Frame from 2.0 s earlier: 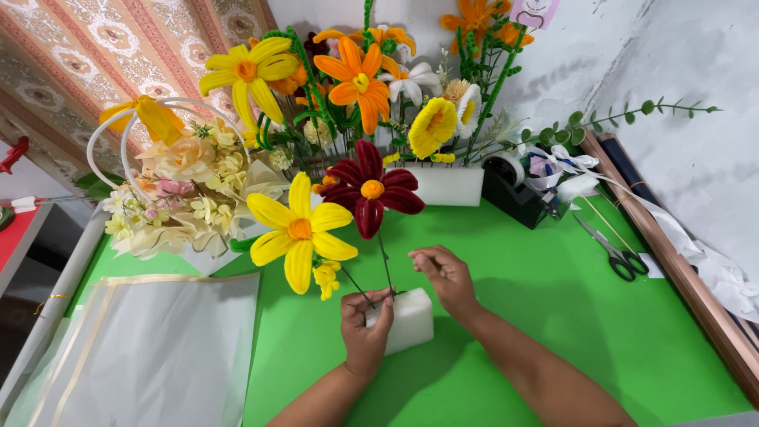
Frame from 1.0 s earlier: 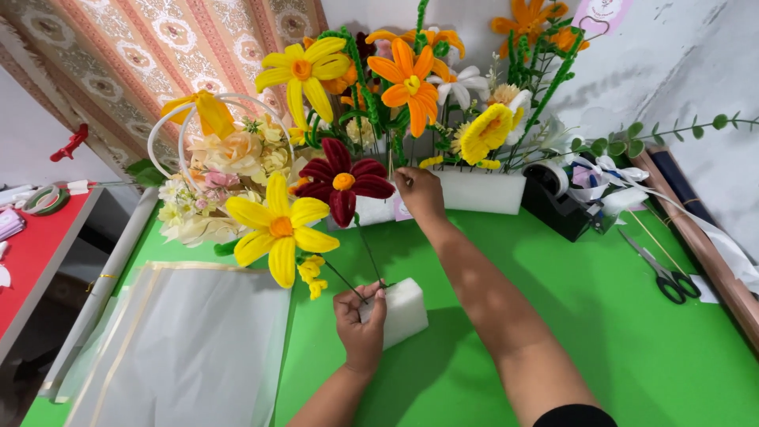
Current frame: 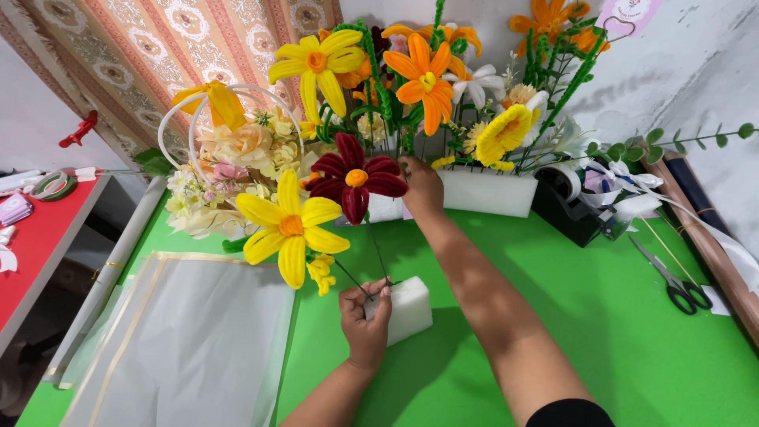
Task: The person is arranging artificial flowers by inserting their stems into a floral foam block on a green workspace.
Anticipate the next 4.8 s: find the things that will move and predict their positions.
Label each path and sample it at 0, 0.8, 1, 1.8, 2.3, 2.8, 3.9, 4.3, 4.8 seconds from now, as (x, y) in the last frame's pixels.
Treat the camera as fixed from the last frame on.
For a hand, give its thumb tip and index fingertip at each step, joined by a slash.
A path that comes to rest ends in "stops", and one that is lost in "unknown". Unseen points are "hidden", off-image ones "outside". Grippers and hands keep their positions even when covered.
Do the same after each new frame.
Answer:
small white foam block: (406, 310) (407, 308) (407, 308) (407, 310) (414, 319) stops
yellow long-petaled flower: (291, 227) (289, 229) (289, 229) (291, 229) (291, 235) (293, 240) (292, 241) (289, 243) (283, 248)
dark red flower: (356, 178) (356, 180) (355, 181) (358, 180) (364, 188) (367, 196) (377, 202) (356, 197) (358, 204)
orange flower with yellow center: (427, 81) (436, 75) (446, 62) (447, 12) (567, 136) (514, 158) (473, 148) (476, 163) (451, 162)
right hand: (399, 172)/(399, 160) (400, 156)/(402, 158) (401, 153)/(406, 142) (398, 133)/(402, 114) (446, 232)/(441, 223) (437, 258)/(432, 247) (428, 262)/(424, 251) (426, 264)/(424, 256) (418, 269)/(415, 260)

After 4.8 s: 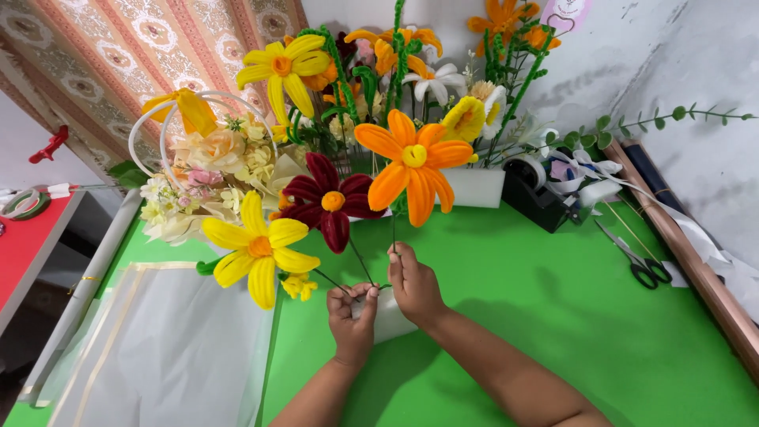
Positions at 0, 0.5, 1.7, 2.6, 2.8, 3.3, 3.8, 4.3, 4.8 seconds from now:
yellow long-petaled flower: (260, 248) (257, 238) (238, 222) (287, 230) (266, 221) (281, 212) (268, 219) (269, 214) (269, 210)
dark red flower: (332, 202) (342, 191) (335, 178) (341, 168) (334, 171) (338, 165) (338, 162) (332, 165) (329, 169)
orange flower with yellow center: (414, 155) (427, 176) (403, 153) (412, 156) (410, 156) (406, 151) (406, 154) (404, 155) (400, 154)
left hand: (373, 293)/(354, 300) (370, 290)/(350, 299) (352, 292)/(352, 277) (350, 292)/(354, 279) (348, 290)/(352, 278) (350, 290)/(356, 279) (345, 292)/(356, 286) (346, 291)/(358, 288) (343, 292)/(352, 289)
right hand: (392, 261)/(390, 253) (390, 267)/(386, 265) (385, 262)/(375, 263) (385, 263)/(374, 260) (379, 270)/(372, 260) (369, 280)/(369, 274) stops

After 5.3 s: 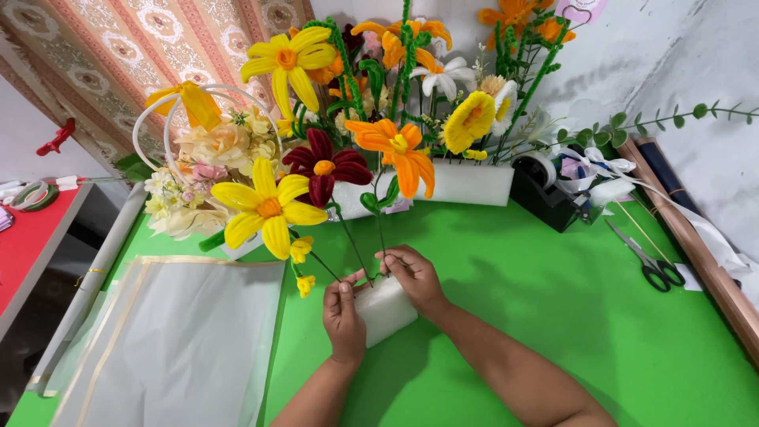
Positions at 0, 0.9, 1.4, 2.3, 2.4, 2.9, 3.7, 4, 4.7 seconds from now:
yellow long-petaled flower: (269, 209) (266, 209) (228, 217) (220, 223) (218, 224) (225, 222) (229, 220) stops
dark red flower: (324, 167) (322, 168) (276, 170) (264, 174) (262, 176) (268, 174) (273, 174) stops
orange flower with yellow center: (398, 144) (386, 154) (333, 145) (319, 144) (316, 146) (324, 144) (330, 145) stops
round yellow ruffled flower: (470, 121) (470, 121) (470, 121) (470, 121) (470, 121) (471, 121) (471, 77) (468, 105) (492, 67)
left hand: (344, 288)/(354, 283) (343, 288)/(352, 283) (327, 286)/(338, 280) stops
right hand: (388, 260)/(378, 256) (388, 260)/(382, 250) (403, 245)/(389, 247) (467, 210)/(469, 204) (458, 211)/(461, 203) (434, 167)/(439, 159) (437, 151)/(437, 148) (434, 162)/(441, 156) (417, 202)/(411, 202)

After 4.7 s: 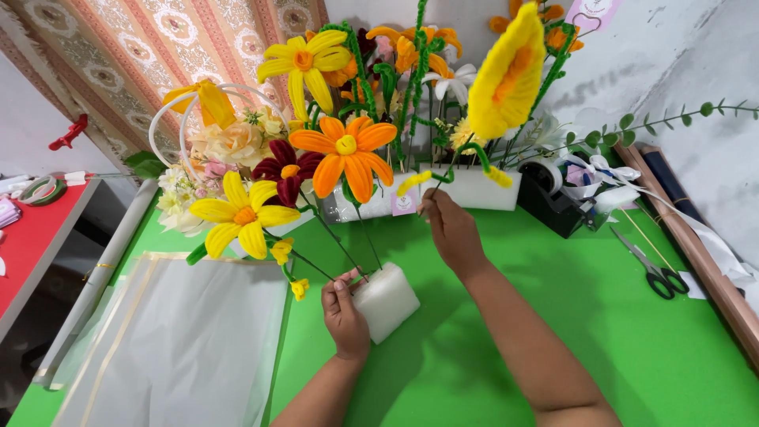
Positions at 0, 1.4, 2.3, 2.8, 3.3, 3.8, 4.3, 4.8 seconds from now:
small white foam block: (387, 302) (382, 322) stops
yellow long-petaled flower: (244, 216) (255, 217) (280, 230) (277, 212) (267, 211) (255, 221) (255, 227) (257, 229)
dark red flower: (289, 172) (298, 172) (330, 175) (347, 152) (336, 164) (339, 161) (330, 160) (330, 161)
orange flower with yellow center: (346, 145) (383, 147) (415, 156) (413, 148) (408, 144) (419, 149) (400, 148) (410, 145)
round yellow ruffled flower: (510, 74) (346, 168) (372, 154) (337, 184) (326, 224) (338, 211) (336, 218) (338, 219)
right hand: (428, 204)/(421, 205) (368, 283)/(362, 288) (369, 284)/(361, 285) (364, 293)/(362, 282) (365, 288)/(366, 292) stops

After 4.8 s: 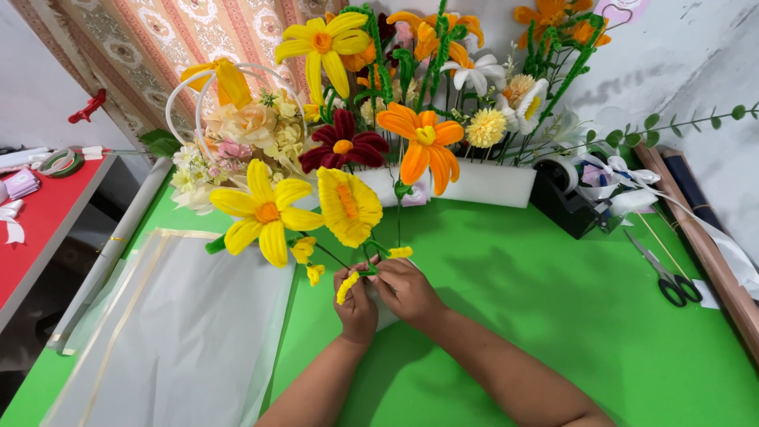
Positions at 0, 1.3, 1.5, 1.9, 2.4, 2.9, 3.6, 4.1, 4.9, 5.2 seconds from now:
small white foam block: (384, 312) (389, 311) (388, 310) (387, 297) (386, 295) (388, 302) (386, 310) (376, 320) (356, 304) (350, 299)
yellow long-petaled flower: (267, 212) (272, 192) (264, 194) (240, 208) (225, 222) (238, 211) (249, 210) (246, 227) (204, 246) (195, 243)
dark red flower: (343, 147) (341, 142) (332, 145) (307, 150) (303, 152) (321, 148) (318, 149) (296, 159) (244, 172) (232, 174)
orange flower with yellow center: (425, 135) (411, 129) (402, 125) (374, 126) (367, 126) (394, 126) (392, 126) (375, 130) (317, 134) (302, 133)
round yellow ruffled flower: (349, 205) (330, 193) (323, 194) (302, 205) (301, 209) (322, 205) (329, 206) (308, 219) (268, 228) (256, 226)
left hand: (355, 272)/(365, 270) (382, 281)/(365, 269) (377, 276)/(361, 268) (378, 269)/(362, 267) (367, 267)/(346, 266) (360, 275)/(356, 265) (352, 280)/(368, 280) (334, 292)/(340, 282) (310, 296)/(318, 301) (303, 294)/(308, 289)
right hand: (371, 276)/(373, 282) (369, 275)/(369, 267) (373, 275)/(369, 264) (397, 259)/(395, 251) (392, 253)/(388, 253) (373, 275)/(372, 267) (368, 280)/(371, 272) (361, 293)/(360, 289) (381, 228)/(377, 216) (370, 174)/(370, 160)

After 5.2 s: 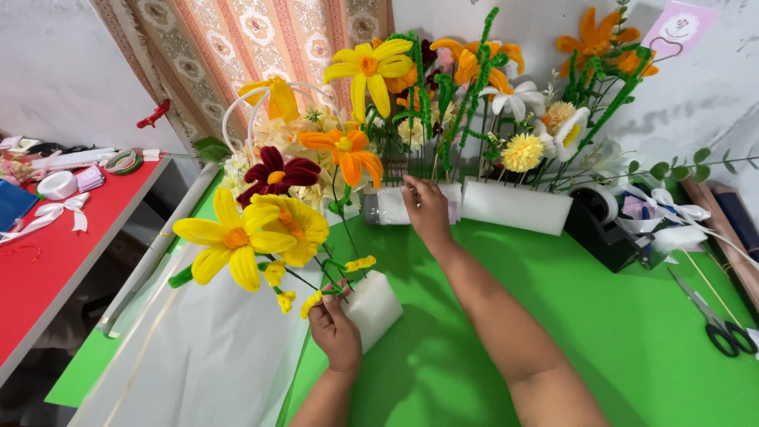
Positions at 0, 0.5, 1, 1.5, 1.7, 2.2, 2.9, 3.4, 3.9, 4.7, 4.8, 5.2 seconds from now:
yellow long-petaled flower: (235, 238) (238, 241) (241, 245) (245, 244) (244, 243) (249, 241) (248, 241) (240, 238) (241, 241) (247, 240) (251, 238) (254, 241)
dark red flower: (275, 178) (281, 177) (289, 178) (292, 178) (291, 178) (297, 176) (296, 177) (290, 176) (288, 178) (295, 178) (298, 177) (302, 178)
orange flower with yellow center: (343, 145) (355, 147) (364, 148) (370, 149) (369, 147) (373, 148) (373, 147) (367, 146) (364, 148) (371, 148) (375, 147) (378, 149)
round yellow ruffled flower: (292, 228) (297, 230) (303, 235) (305, 235) (305, 234) (309, 233) (309, 234) (301, 232) (300, 233) (306, 232) (309, 232) (312, 234)
small orange bloom: (402, 78) (402, 78) (398, 77) (402, 55) (399, 49) (385, 38) (381, 89) hidden hidden (348, 14) (356, 8) hidden
right hand: (404, 189)/(405, 176) (397, 174)/(401, 176) (406, 190)/(405, 182) (402, 182)/(409, 152) (405, 186)/(407, 146) (407, 183)/(406, 150) (412, 191)/(411, 181) (428, 193)/(419, 197) (416, 165)/(407, 160) (408, 137)/(416, 137) (399, 133)/(415, 129) (416, 72)/(414, 74)

